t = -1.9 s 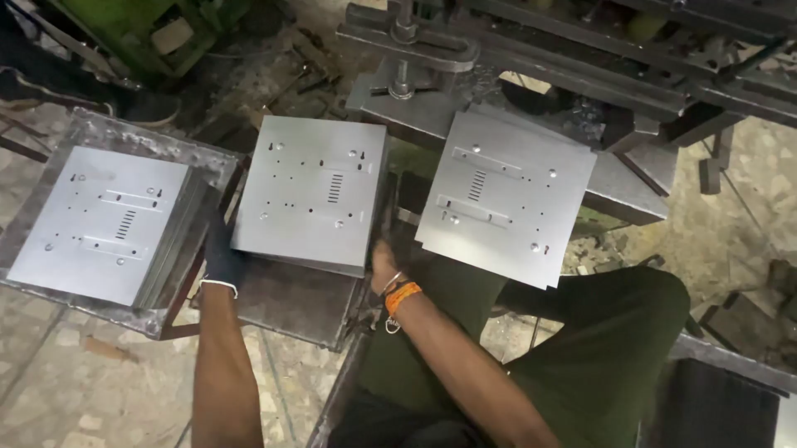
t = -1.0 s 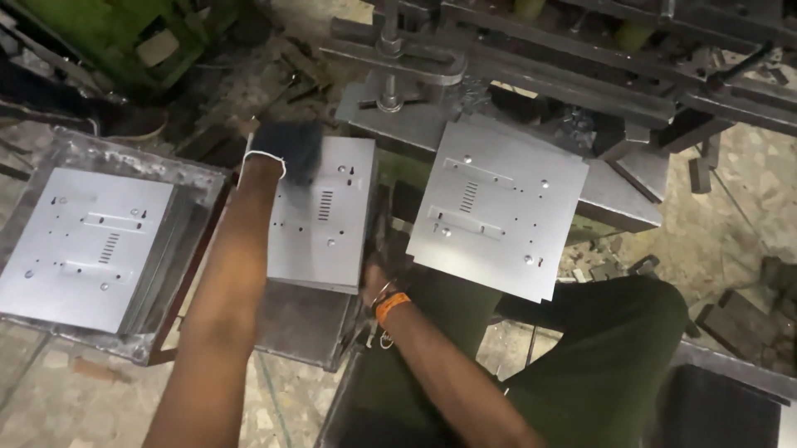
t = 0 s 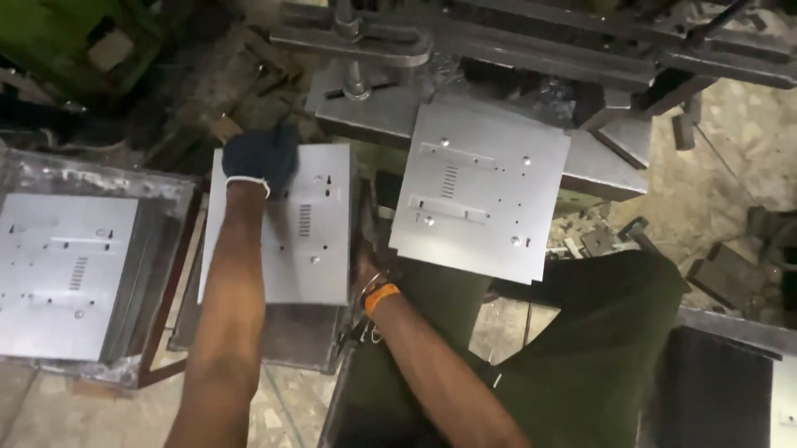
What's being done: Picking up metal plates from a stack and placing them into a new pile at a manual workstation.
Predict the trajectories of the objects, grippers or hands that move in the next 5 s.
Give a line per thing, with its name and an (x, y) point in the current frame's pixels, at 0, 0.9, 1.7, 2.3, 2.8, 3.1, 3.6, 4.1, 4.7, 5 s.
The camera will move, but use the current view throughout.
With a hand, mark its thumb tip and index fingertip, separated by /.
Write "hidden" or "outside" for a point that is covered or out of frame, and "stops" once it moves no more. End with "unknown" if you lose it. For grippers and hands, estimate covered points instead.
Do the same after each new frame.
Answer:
perforated silver metal plate: (279, 224) (286, 216) (285, 219) (277, 217) (363, 222) (550, 155) (552, 108) (546, 104) (553, 150) (563, 214)
left hand: (293, 126)/(280, 141) (226, 246)/(215, 263) (218, 244)/(214, 260) (238, 248)/(226, 278) (304, 252)/(296, 234) (488, 163)/(485, 149) (487, 90)/(485, 90) (482, 83)/(482, 84) (481, 121)/(510, 107) (526, 190)/(546, 155)
right hand: (370, 219)/(348, 222) (357, 237)/(340, 235) (314, 289)/(320, 260) (303, 301)/(323, 259) (448, 294)/(453, 257) (631, 177)/(623, 159) (623, 116)/(617, 127) (613, 116)/(614, 133) (591, 144)/(607, 138) (525, 182)/(577, 74)

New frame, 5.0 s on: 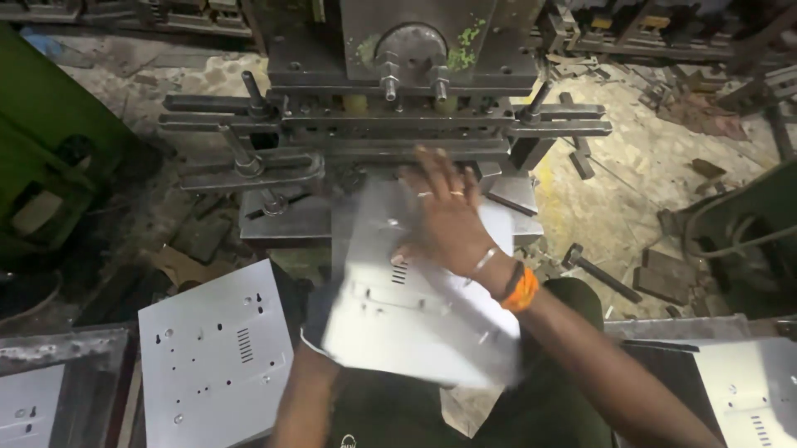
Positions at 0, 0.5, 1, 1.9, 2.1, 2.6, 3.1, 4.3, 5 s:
perforated silver metal plate: (421, 284) (407, 205) (406, 197) (390, 281) stops
perforated silver metal plate: (215, 358) (215, 358) (215, 358) (209, 354) (204, 361) (210, 355) (205, 358) (416, 200) (420, 198)
left hand: (384, 273)/(399, 238) (357, 195)/(360, 185) (341, 187)/(348, 174) (149, 379)/(163, 412) (158, 382)/(150, 407) (163, 378)/(158, 399) (158, 388)/(154, 376) (360, 195)/(359, 186) (362, 190)/(365, 183)
right hand: (398, 260)/(406, 172) (467, 191)/(470, 201) (462, 190)/(474, 206) (264, 383)/(264, 362) (275, 384)/(273, 370) (248, 390)/(285, 334) (231, 404)/(291, 344) (470, 189)/(483, 207) (465, 187)/(490, 183)

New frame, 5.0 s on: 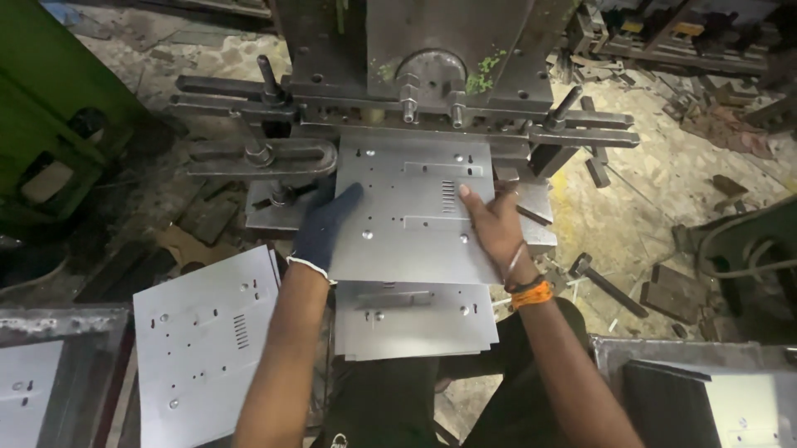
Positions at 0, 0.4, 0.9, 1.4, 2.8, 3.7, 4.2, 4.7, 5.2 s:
perforated silver metal plate: (415, 205) (405, 299) (417, 219) (403, 208) (388, 303) stops
perforated silver metal plate: (207, 348) (207, 348) (207, 348) (207, 348) (289, 323) (402, 201) (405, 205) (416, 311) (421, 297)
left hand: (356, 191)/(361, 182) (380, 255)/(386, 227) (370, 228)/(380, 217) (348, 192)/(360, 186) (224, 345)/(227, 329) (351, 185)/(354, 180) (331, 179)/(356, 178) (363, 296)/(363, 249) (349, 302)/(368, 257)
right hand: (465, 192)/(492, 189) (409, 247)/(417, 184) (482, 210)/(500, 200) (479, 203)/(494, 207) (378, 354)/(384, 341) (461, 189)/(474, 207) (444, 196)/(479, 179) (404, 277)/(420, 198) (469, 258)/(498, 225)

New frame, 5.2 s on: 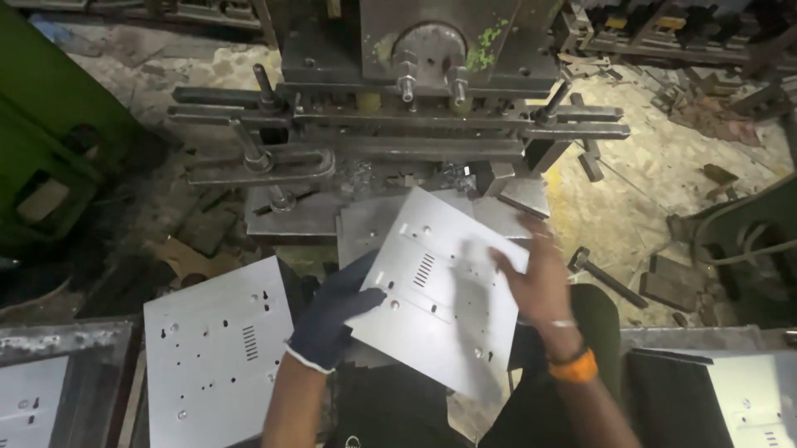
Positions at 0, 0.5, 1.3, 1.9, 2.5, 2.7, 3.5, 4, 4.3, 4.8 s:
perforated silver metal plate: (442, 292) (425, 197) (418, 195) (441, 303) stops
perforated silver metal plate: (218, 356) (218, 356) (218, 356) (218, 356) (218, 353) (229, 350) (225, 349) (374, 302) (445, 215) (434, 197)
left hand: (376, 296)/(390, 253) (362, 220)/(362, 203) (354, 217)/(350, 192) (201, 337)/(158, 335) (166, 370)/(159, 400) (185, 368)/(175, 401) (206, 360)/(165, 393) (317, 322)/(314, 301) (393, 216)/(395, 201) (381, 181)/(381, 177)
right hand: (488, 253)/(516, 220) (481, 179)/(485, 191) (471, 179)/(476, 185) (333, 331)/(321, 288) (240, 399)/(283, 341) (229, 402)/(281, 336) (254, 398)/(271, 358) (453, 334)/(453, 314) (506, 208)/(506, 190) (494, 185)/(496, 197)

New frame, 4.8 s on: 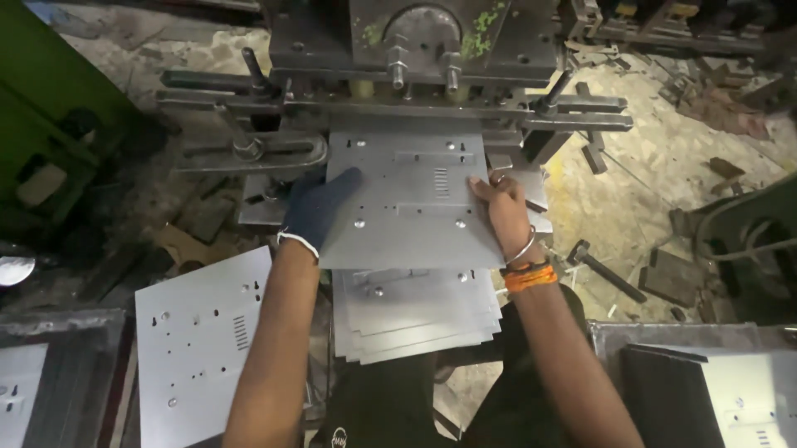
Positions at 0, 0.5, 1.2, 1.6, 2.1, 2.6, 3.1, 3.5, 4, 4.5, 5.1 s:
perforated silver metal plate: (408, 192) (408, 189) (417, 264) (417, 197) (409, 191) (412, 233) (381, 292) stops
perforated silver metal plate: (205, 348) (205, 348) (205, 348) (205, 348) (205, 348) (205, 348) (205, 348) (207, 349) (183, 352) (393, 258) (404, 187)
left hand: (354, 175)/(355, 170) (350, 171)/(350, 159) (344, 255)/(368, 254) (366, 209)/(374, 192) (349, 188)/(352, 186) (357, 237)/(360, 222) (289, 281)/(262, 263) (149, 371)/(131, 401) (131, 368)/(139, 385) (346, 262)/(349, 241) (353, 172)/(354, 168)
right hand: (473, 178)/(475, 190) (466, 171)/(465, 174) (398, 261)/(393, 195) (492, 186)/(493, 190) (471, 170)/(482, 192) (476, 207)/(474, 202) (499, 230)/(498, 212) (245, 365)/(259, 323) (219, 366)/(252, 327) (462, 250)/(460, 236) (469, 188)/(473, 197)

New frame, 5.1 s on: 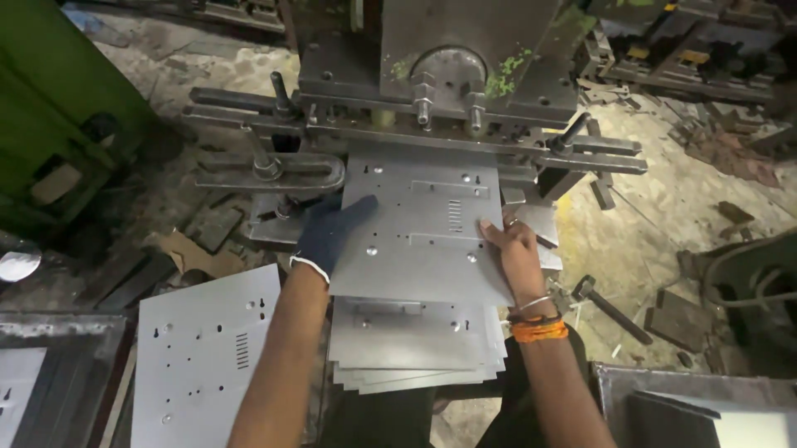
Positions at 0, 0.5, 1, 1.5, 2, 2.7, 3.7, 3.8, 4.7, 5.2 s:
perforated silver metal plate: (421, 224) (421, 222) (408, 348) (425, 238) (417, 226) (403, 293) (413, 291) stops
perforated silver metal plate: (207, 363) (207, 363) (207, 363) (207, 363) (207, 363) (213, 371) (207, 374) (207, 374) (207, 374) (184, 364)
pile of notched metal plates: (416, 346) (416, 346) (416, 346) (416, 346) (416, 346) (416, 346) (406, 313) (409, 310) (413, 299) (413, 299)
left hand: (370, 205)/(371, 199) (368, 201)/(370, 192) (370, 292)/(389, 269) (365, 221)/(382, 205) (338, 198)/(344, 190) (138, 390)/(128, 387) (367, 324)/(335, 298) (366, 325)/(355, 300) (208, 339)/(176, 327) (140, 397)/(133, 406)
right hand: (484, 227)/(488, 236) (476, 216)/(487, 214) (401, 294)/(397, 217) (495, 239)/(493, 233) (485, 224)/(493, 230) (254, 383)/(297, 329) (472, 313)/(471, 315) (473, 316)/(472, 321) (302, 373)/(309, 341) (195, 433)/(224, 380)

